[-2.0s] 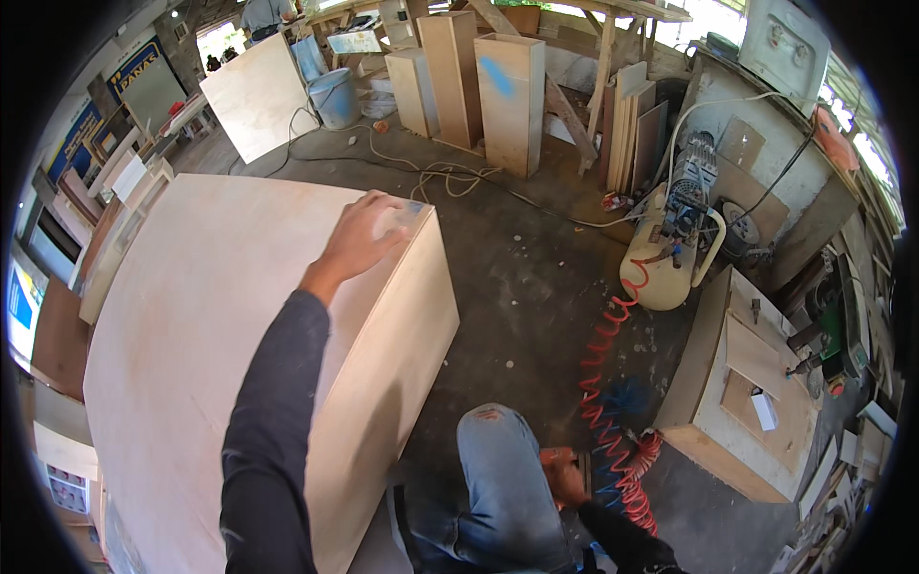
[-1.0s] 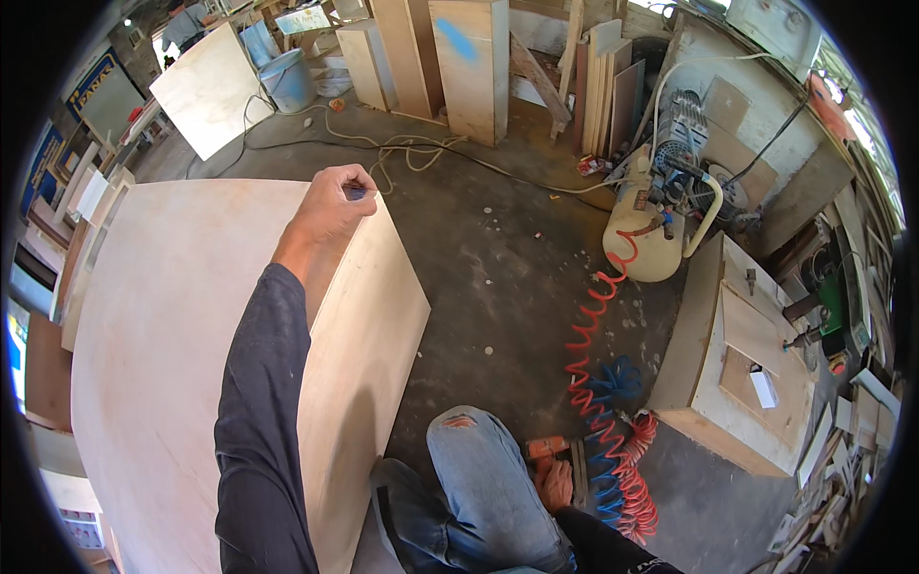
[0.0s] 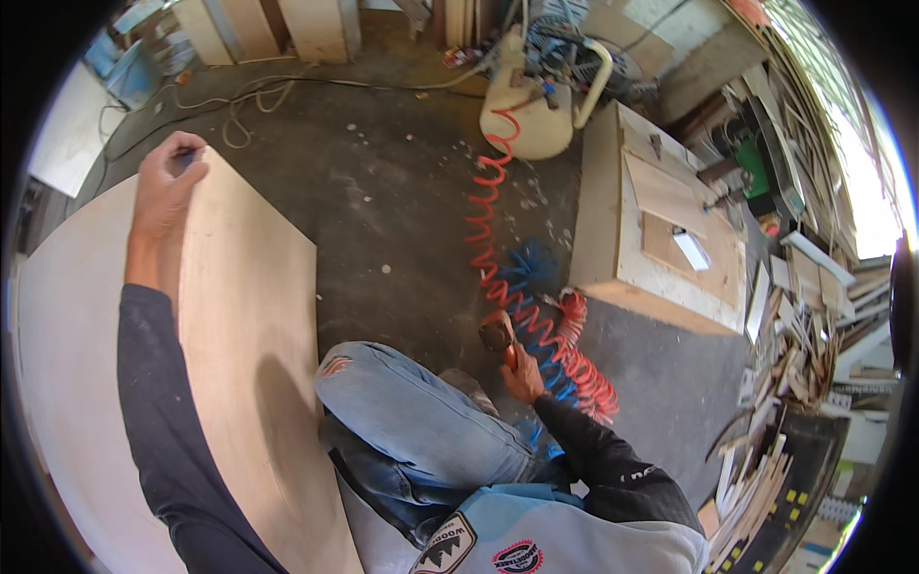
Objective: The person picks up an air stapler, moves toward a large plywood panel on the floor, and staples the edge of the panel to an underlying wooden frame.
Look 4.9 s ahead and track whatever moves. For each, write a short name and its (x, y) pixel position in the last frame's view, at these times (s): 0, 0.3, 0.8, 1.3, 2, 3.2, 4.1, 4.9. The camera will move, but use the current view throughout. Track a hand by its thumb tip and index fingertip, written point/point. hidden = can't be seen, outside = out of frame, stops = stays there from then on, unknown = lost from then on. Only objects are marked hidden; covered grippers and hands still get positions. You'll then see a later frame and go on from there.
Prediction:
orange air stapler: (501, 342) (543, 316) (685, 209) (395, 263) (413, 286) (893, 266) (759, 392) (780, 255)
large plywood panel: (86, 373) (85, 362) (121, 369) stops
left hand: (198, 166)/(199, 150) (201, 150)/(194, 133) (532, 345)/(510, 200) (385, 388)/(314, 383) (337, 353)/(328, 327) (547, 108)/(585, 141) outside outside
right hand: (503, 365)/(509, 347) (549, 348)/(544, 337) (712, 258)/(661, 233) (444, 308)/(404, 312) (447, 320)/(426, 334) unknown

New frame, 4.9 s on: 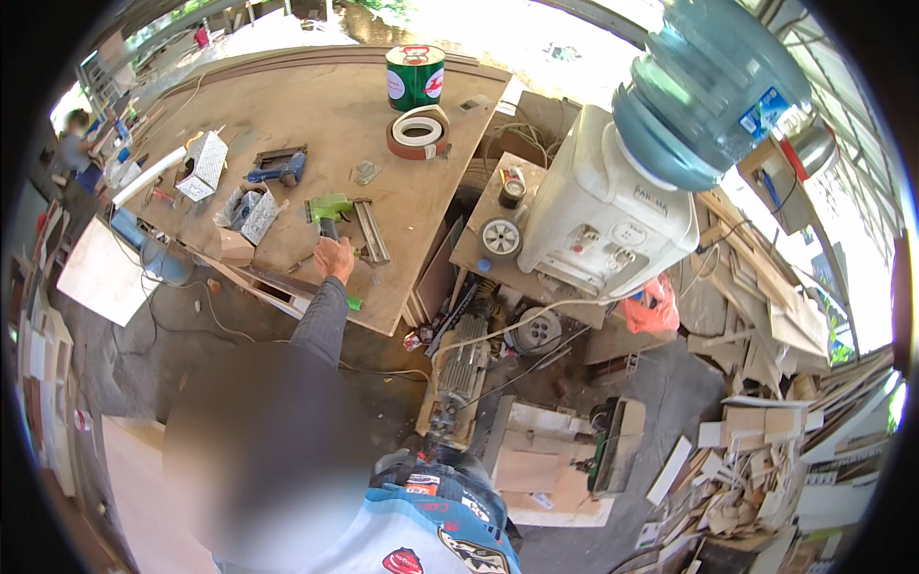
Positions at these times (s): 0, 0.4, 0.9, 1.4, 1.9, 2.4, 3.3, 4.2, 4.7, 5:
orange air stapler: (532, 548) (550, 522) (518, 524) (569, 549) (647, 554) (664, 532) (657, 494) (596, 550) (586, 544) (585, 547)
green air nailer: (342, 224) (376, 208) (384, 209) stops
left hand: (352, 237)/(340, 245) (378, 223)/(370, 232) (317, 222)/(323, 214) (379, 230)/(383, 232) (565, 516)/(577, 513) (594, 481)/(598, 478) (656, 474)/(664, 463) (633, 298)/(631, 297) (627, 288)/(637, 276) (624, 287)/(625, 273)
right hand: (508, 524)/(516, 525) (530, 494)/(538, 495) (502, 503)/(510, 505) (547, 542)/(554, 543) (637, 558)/(650, 541) (657, 538)/(662, 526) (640, 494)/(636, 495) (595, 558)/(595, 551) (585, 553)/(577, 546) (581, 554)/(573, 556)

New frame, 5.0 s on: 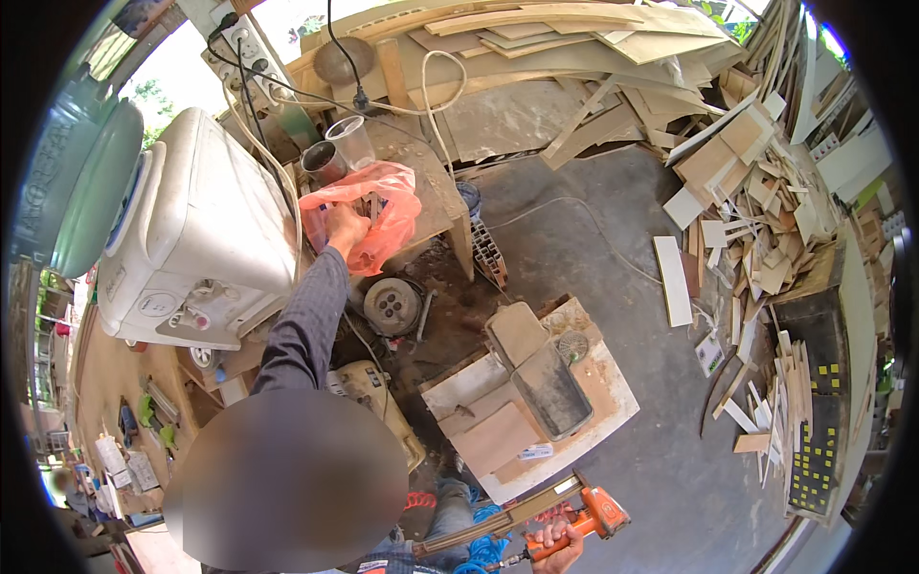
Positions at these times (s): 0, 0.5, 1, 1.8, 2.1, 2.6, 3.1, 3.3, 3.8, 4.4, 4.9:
orange air stapler: (572, 517) (575, 526) (573, 517) (576, 513) (565, 499) (490, 537) (365, 558) (334, 571) outside outside outside
silver strip of staples: hidden hidden hidden (309, 319) (225, 443) (212, 453) (198, 474) stops
left hand: (362, 221)/(353, 205) (343, 206)/(340, 215) (347, 210)/(349, 217) (305, 352)/(303, 342) (241, 465)/(236, 455) (224, 456)/(224, 457) outside outside outside outside outside
right hand: (571, 527)/(560, 537) (575, 533)/(563, 543) (574, 524)/(564, 533) (579, 515)/(571, 524) (573, 501)/(564, 511) (497, 544)/(497, 550) (381, 566)/(373, 562) (354, 555)/(346, 550) outside outside outside

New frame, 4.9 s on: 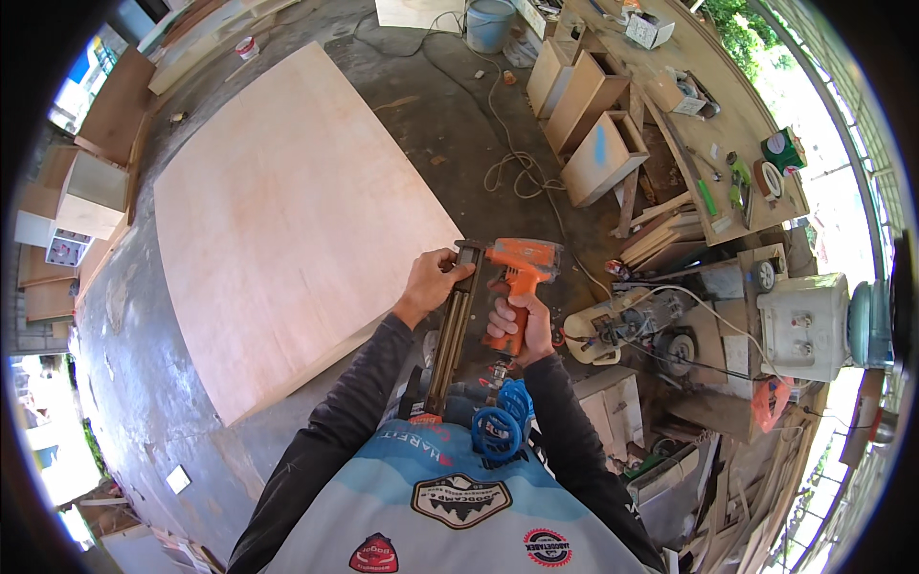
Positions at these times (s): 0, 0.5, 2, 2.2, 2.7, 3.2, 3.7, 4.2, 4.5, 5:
orange air stapler: (500, 284) (482, 295) (524, 300) (520, 305) (519, 312) (558, 306) (626, 311) (572, 369) (519, 364) (500, 309)
large plywood panel: (294, 230) (294, 230) (294, 230) (294, 230) (294, 230) (294, 230) (294, 230) (310, 220) (311, 210) (315, 214)
left hand: (470, 266)/(462, 270) (449, 290)/(440, 301) (491, 285)/(484, 282) (484, 289)/(478, 284) (476, 322)/(466, 322) (507, 334)/(495, 324) (515, 274)/(535, 273) (460, 269)/(463, 253) stops
right hand: (518, 298)/(499, 287) (493, 313)/(481, 310) (540, 320)/(522, 304) (533, 321)/(518, 313) (527, 327)/(515, 330) (571, 318)/(558, 301) (620, 323)/(616, 307) (558, 388)/(560, 390) (511, 381)/(514, 384) (500, 325)/(503, 322)

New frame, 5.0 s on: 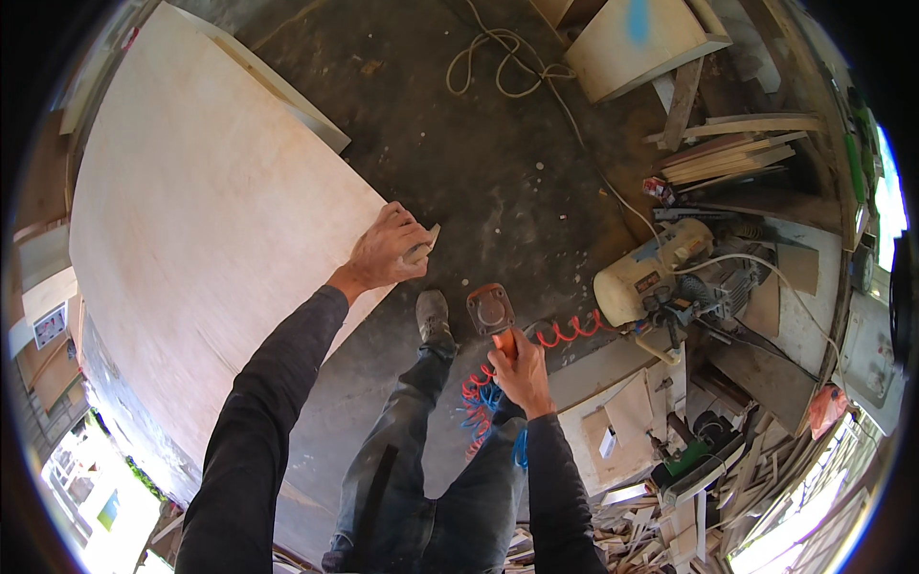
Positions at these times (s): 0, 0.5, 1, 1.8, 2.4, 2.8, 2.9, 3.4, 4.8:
orange air stapler: (494, 319) (507, 343) (483, 333) (498, 293) (476, 259) stops
large plywood panel: (201, 222) (208, 221) (213, 223) (214, 230) (216, 243) (211, 240) (209, 239) stops
left hand: (419, 258)/(422, 244) (417, 258)/(423, 246) (421, 261)/(424, 249) (429, 266)/(428, 249) (428, 273)/(439, 242) (431, 274)/(441, 244) (433, 274)/(442, 244) (433, 271)/(441, 246) (430, 270)/(432, 244)
right hand: (497, 352)/(500, 338) (509, 371)/(516, 357) (487, 363)/(493, 350) (496, 335)/(504, 331) (484, 302)/(483, 296) (482, 301)/(473, 283) (482, 300)/(472, 282) (483, 297)/(470, 276) (479, 305)/(467, 284)

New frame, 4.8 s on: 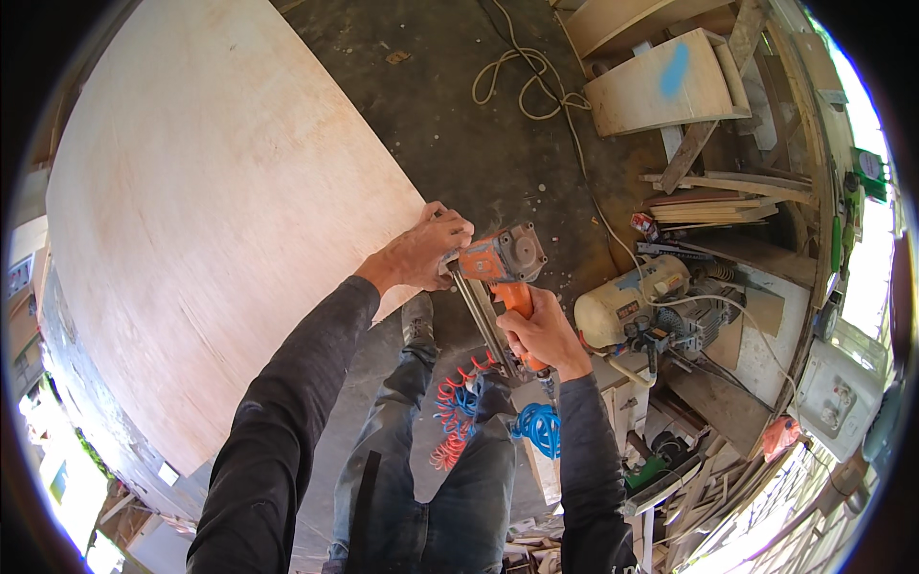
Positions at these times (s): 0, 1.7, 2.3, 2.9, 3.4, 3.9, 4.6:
orange air stapler: (501, 273) (459, 418) (405, 430) (362, 459) (354, 444) (370, 443) (438, 429)
large plywood panel: (215, 201) (213, 262) (211, 268) (205, 281) (208, 275) (194, 318) (213, 287)
left hand: (448, 277)/(458, 253) (294, 372)/(266, 353) (193, 445)/(182, 454) (194, 440)/(186, 445) (194, 441)/(186, 443) (225, 429)/(202, 421) (271, 394)/(256, 374)
right hand: (506, 319)/(492, 297) (463, 442)/(471, 429) (415, 450)/(417, 431) (375, 475)/(371, 453) (363, 465)/(363, 444) (375, 464)/(378, 444) (436, 453)/(445, 442)

